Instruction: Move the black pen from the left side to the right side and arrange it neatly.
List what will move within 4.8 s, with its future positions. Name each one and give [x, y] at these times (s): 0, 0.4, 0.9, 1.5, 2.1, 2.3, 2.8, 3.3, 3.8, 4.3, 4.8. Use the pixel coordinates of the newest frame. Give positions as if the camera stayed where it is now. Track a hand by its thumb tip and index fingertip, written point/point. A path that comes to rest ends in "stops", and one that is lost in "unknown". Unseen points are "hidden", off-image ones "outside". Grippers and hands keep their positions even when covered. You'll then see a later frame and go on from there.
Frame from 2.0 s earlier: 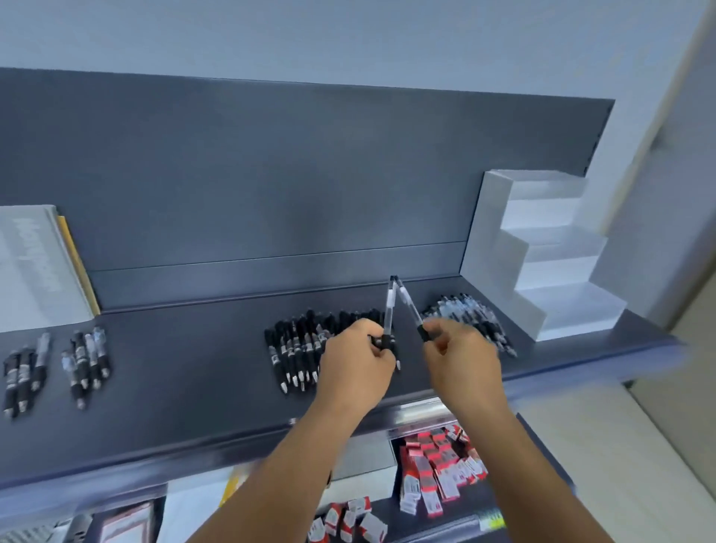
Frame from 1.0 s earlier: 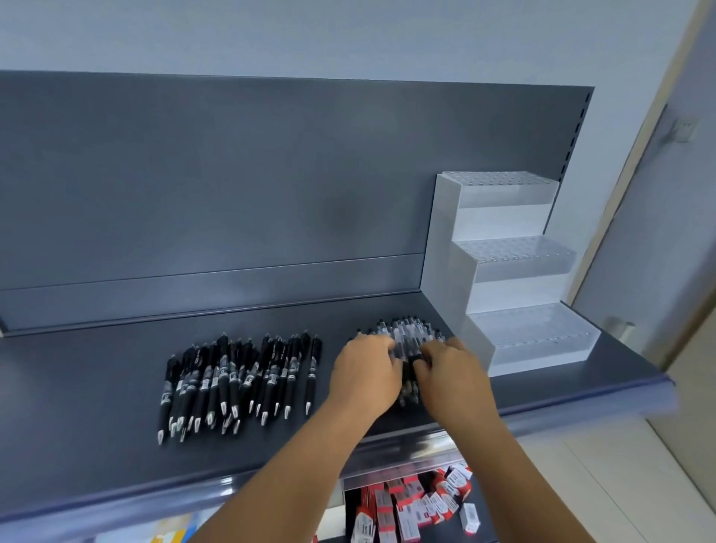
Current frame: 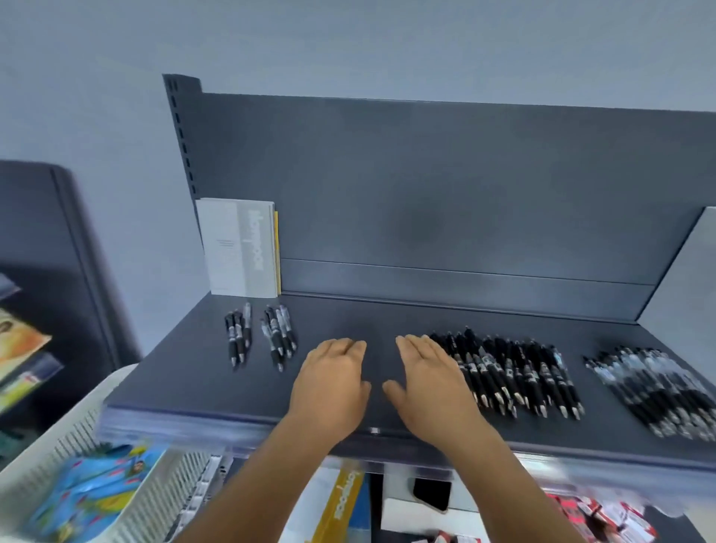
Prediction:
transparent pen with black grip: [272, 344] [272, 344] [272, 344] [255, 328] [255, 337] [270, 330] [385, 325] [579, 347] [673, 371] hidden hidden
small bunch of transparent pens: [285, 329] [285, 329] [285, 329] [282, 321] [281, 333] [297, 330] [417, 323] [614, 346] outside hidden hidden
left hand: [373, 368]/[366, 323] [278, 374]/[277, 336] [285, 360]/[280, 331] [252, 349]/[251, 340] [243, 351]/[241, 354] [258, 348]/[258, 347] [379, 344]/[377, 341] [586, 368]/[582, 359] [681, 385]/[691, 386] [703, 381]/[683, 376] [596, 357]/[579, 320]
right hand: [384, 370]/[400, 324] [298, 371]/[312, 327] [286, 358]/[276, 327] [285, 333]/[292, 329] [293, 354]/[297, 353] [306, 353]/[311, 357] [423, 349]/[436, 359] [629, 372]/[640, 383] outside outside [608, 358]/[611, 327]

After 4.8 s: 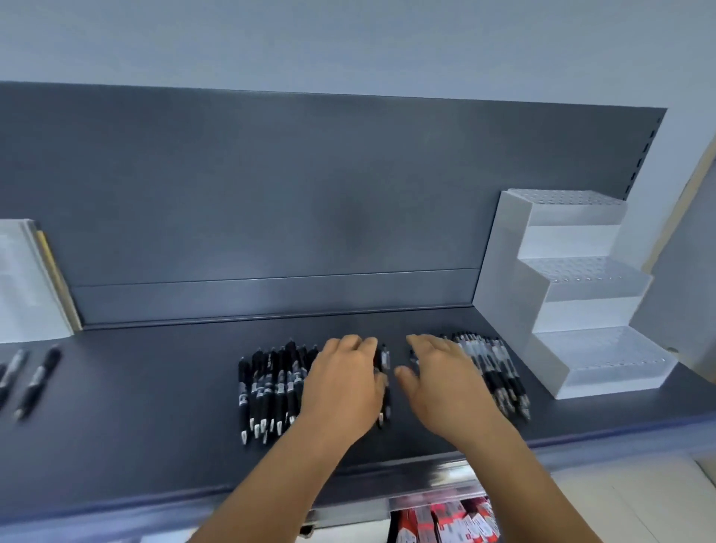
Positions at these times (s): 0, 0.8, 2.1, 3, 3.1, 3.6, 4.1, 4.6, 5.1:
pair of black pens: [2, 378] [2, 378] outside [188, 389] [196, 388] [193, 398] stops
black pen: [38, 381] [38, 381] [24, 381] [207, 390] [214, 388] [221, 399] stops
transparent pen with black grip: [11, 376] [11, 376] [11, 376] [11, 376] [11, 376] [11, 376] [35, 373] [92, 380] [248, 348]
left hand: [385, 360]/[376, 321] [0, 441]/[6, 384] outside [162, 427]/[160, 404] [178, 423]/[171, 411] [116, 396]/[120, 366] [5, 412]/[16, 411] [28, 424]/[48, 403] [208, 403]/[227, 367]
right hand: [396, 359]/[408, 323] [13, 439]/[60, 380] [22, 400]/[27, 388] [196, 418]/[207, 398] [202, 419]/[214, 400] [138, 410]/[153, 385] [62, 420]/[74, 396] [62, 429]/[86, 379] [217, 383]/[228, 364]

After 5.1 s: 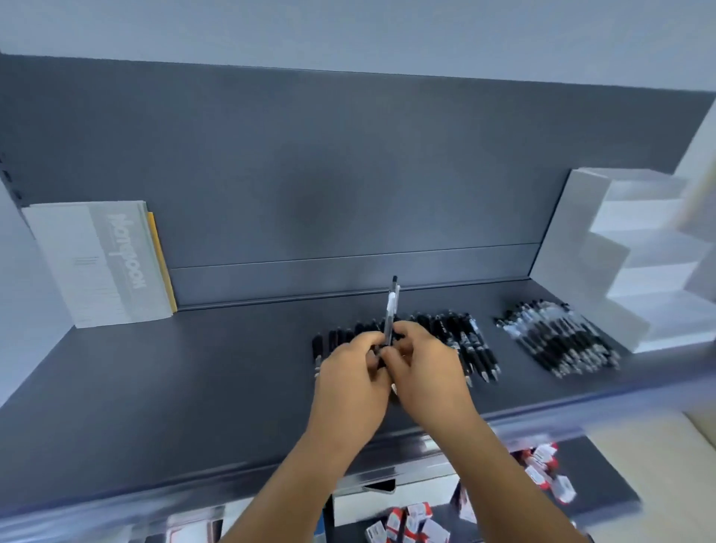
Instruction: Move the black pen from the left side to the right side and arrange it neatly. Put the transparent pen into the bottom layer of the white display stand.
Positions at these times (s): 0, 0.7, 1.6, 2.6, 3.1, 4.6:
transparent pen with black grip: [390, 315] [515, 343] hidden hidden hidden hidden
bunch of transparent pens: hidden hidden [543, 338] [540, 325] [529, 327] [626, 237]
left hand: [382, 360]/[392, 328] [542, 354]/[534, 343] [526, 361]/[512, 336] [549, 332]/[542, 338] [541, 319]/[516, 327] [639, 233]/[653, 235]
right hand: [385, 343]/[384, 327] [561, 343]/[539, 329] [563, 356]/[550, 319] [554, 345]/[544, 332] [556, 333]/[529, 322] [669, 210]/[653, 229]

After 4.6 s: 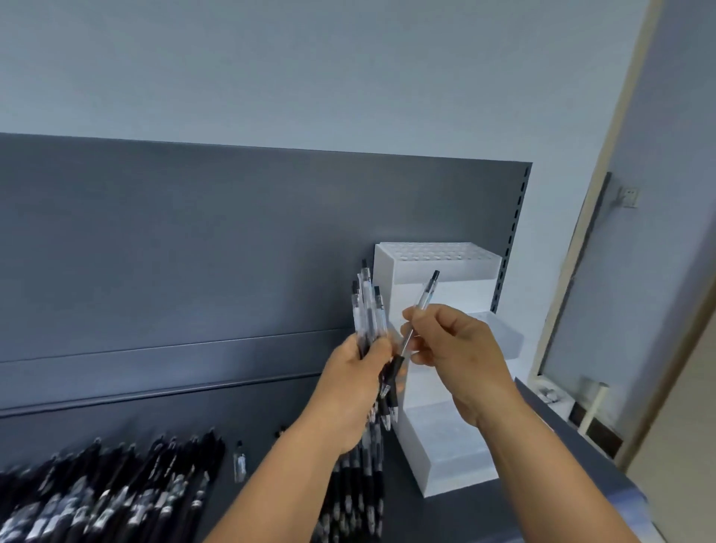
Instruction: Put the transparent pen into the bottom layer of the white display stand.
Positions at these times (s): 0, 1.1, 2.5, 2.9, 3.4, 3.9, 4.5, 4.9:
bunch of transparent pens: [373, 341] [371, 341] [385, 349] [377, 352] [388, 353] [412, 350] stops
transparent pen with black grip: [413, 328] [446, 346] [436, 400] stops
transparent pen with black grip: hidden hidden [448, 353] [450, 364] [440, 387] [459, 399] stops
transparent pen with black grip: hidden hidden hidden hidden hidden [446, 366] [485, 361] [468, 375]
left hand: [388, 335]/[402, 339] [383, 341]/[392, 336] [399, 351]/[411, 342] [391, 355]/[399, 349] [400, 353]/[411, 353] [424, 354]/[441, 351] stops
right hand: [413, 308]/[404, 330] [440, 330]/[454, 348] [449, 325]/[440, 325] [450, 339]/[447, 341] [433, 362]/[440, 364] [437, 338]/[427, 344] [480, 327]/[468, 332] [465, 348]/[460, 349]

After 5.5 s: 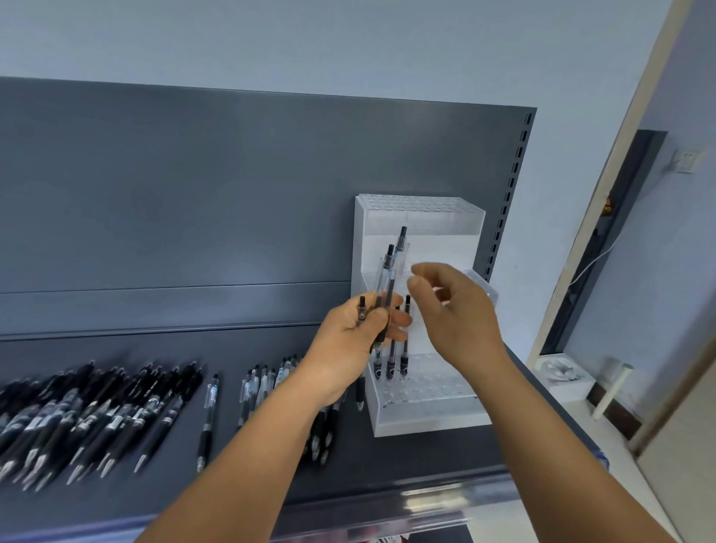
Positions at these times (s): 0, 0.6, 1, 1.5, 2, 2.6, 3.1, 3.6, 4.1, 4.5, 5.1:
bunch of transparent pens: [381, 302] [364, 303] [365, 303] [364, 304] [378, 308] hidden hidden hidden hidden hidden hidden
transparent pen with black grip: hidden [432, 307] [422, 336] stops
transparent pen with black grip: hidden hidden hidden hidden hidden [455, 309] [436, 339] stops
transparent pen with black grip: hidden hidden hidden hidden hidden [396, 331] [399, 329] [424, 334] [471, 318] [455, 328] [449, 339]
left hand: [383, 307]/[405, 301] [372, 298]/[388, 284] [373, 298]/[391, 286] [372, 298]/[392, 283] [387, 296]/[409, 284] [408, 283]/[426, 288] [408, 312]/[424, 307] [440, 317]/[430, 304] [423, 311]/[433, 309] [409, 325]/[421, 322] [389, 353]/[398, 349]
right hand: [413, 276]/[406, 272] [433, 296]/[431, 298] [419, 324]/[426, 326] [438, 323]/[414, 290] [434, 306]/[417, 269] [458, 284]/[466, 297] [436, 316]/[442, 323] [435, 285]/[438, 278] [478, 281]/[468, 273] [461, 296]/[456, 293] [459, 310]/[453, 300]

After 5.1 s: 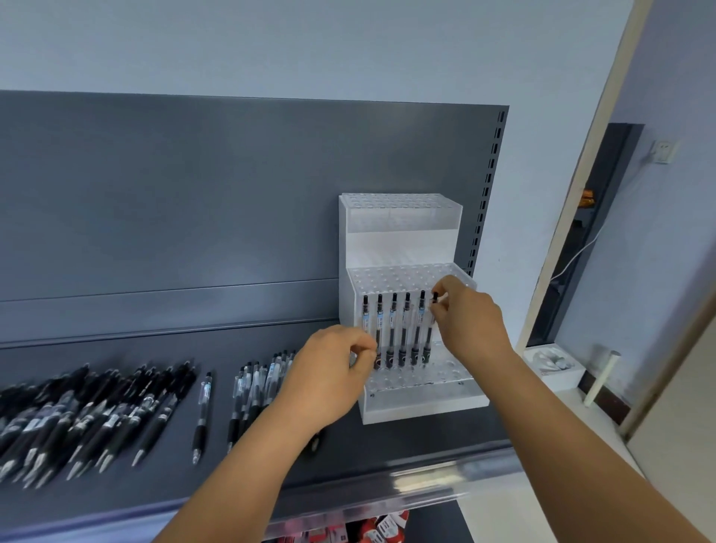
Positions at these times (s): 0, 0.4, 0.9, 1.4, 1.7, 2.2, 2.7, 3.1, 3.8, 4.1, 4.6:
bunch of transparent pens: hidden hidden [236, 404] [225, 400] [218, 401] [202, 405] [194, 401] [171, 386] [277, 329] [368, 310] [410, 309]
transparent pen with black grip: hidden hidden hidden hidden hidden hidden hidden hidden hidden [385, 292] [471, 295]
left hand: [372, 343]/[381, 339] [321, 366]/[330, 341] [227, 430]/[220, 398] [226, 419]/[230, 386] [211, 417]/[219, 419] [189, 418]/[210, 396] [187, 414]/[209, 405] [193, 373]/[203, 384] [287, 305]/[303, 314] [378, 301]/[391, 316] [423, 298]/[435, 306]
right hand: [440, 300]/[434, 292] [373, 335]/[382, 287] [246, 417]/[254, 374] [236, 448]/[232, 388] [209, 462]/[215, 390] [201, 451]/[213, 406] [198, 434]/[200, 422] [187, 406]/[150, 397] [294, 326]/[286, 323] [386, 285]/[378, 293] [479, 267]/[473, 269]

